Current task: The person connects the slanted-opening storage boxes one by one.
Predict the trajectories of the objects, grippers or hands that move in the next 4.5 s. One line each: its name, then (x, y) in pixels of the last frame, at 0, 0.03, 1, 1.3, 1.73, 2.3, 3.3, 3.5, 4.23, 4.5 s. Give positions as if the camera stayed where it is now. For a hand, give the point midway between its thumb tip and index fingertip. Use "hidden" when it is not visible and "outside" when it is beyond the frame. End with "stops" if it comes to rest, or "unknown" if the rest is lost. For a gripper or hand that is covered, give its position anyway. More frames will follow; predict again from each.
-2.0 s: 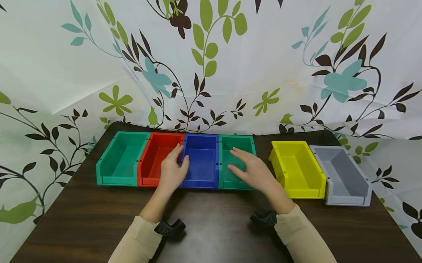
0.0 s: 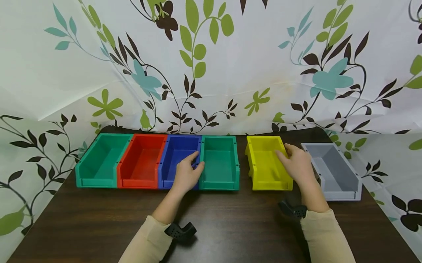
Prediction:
yellow storage box: (269, 162) (269, 162) (261, 155) stops
right hand: (283, 148) (284, 149) (281, 148) (280, 148) (280, 148) (278, 146) (239, 162) (239, 162) unknown

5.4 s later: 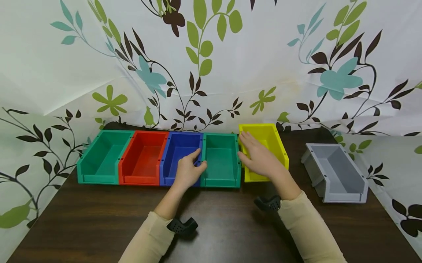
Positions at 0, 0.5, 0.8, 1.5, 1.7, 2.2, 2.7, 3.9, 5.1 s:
right hand: (238, 144) (238, 144) (257, 140) (276, 150) stops

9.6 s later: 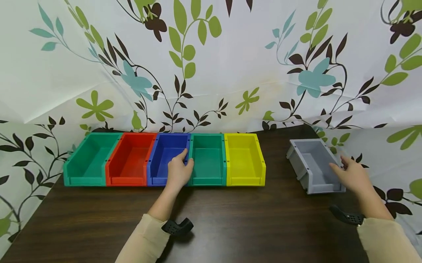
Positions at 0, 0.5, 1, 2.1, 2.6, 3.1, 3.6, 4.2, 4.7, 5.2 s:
gray storage box: (316, 166) (316, 166) (301, 156) (287, 152) (286, 153) (287, 152) (296, 143) (288, 149) stops
left hand: (187, 154) (215, 149) (224, 152) (224, 152) unknown
right hand: (339, 160) (337, 167) (320, 158) (304, 152) (304, 151) (304, 149) (318, 144) (309, 150) stops

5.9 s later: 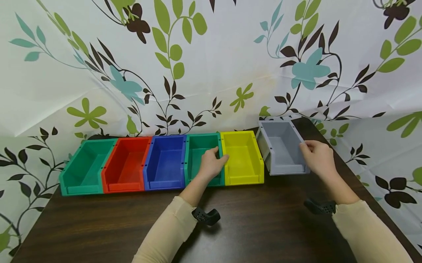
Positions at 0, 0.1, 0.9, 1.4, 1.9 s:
right hand: (305, 144) (305, 144) (296, 141) (265, 150) (263, 155)

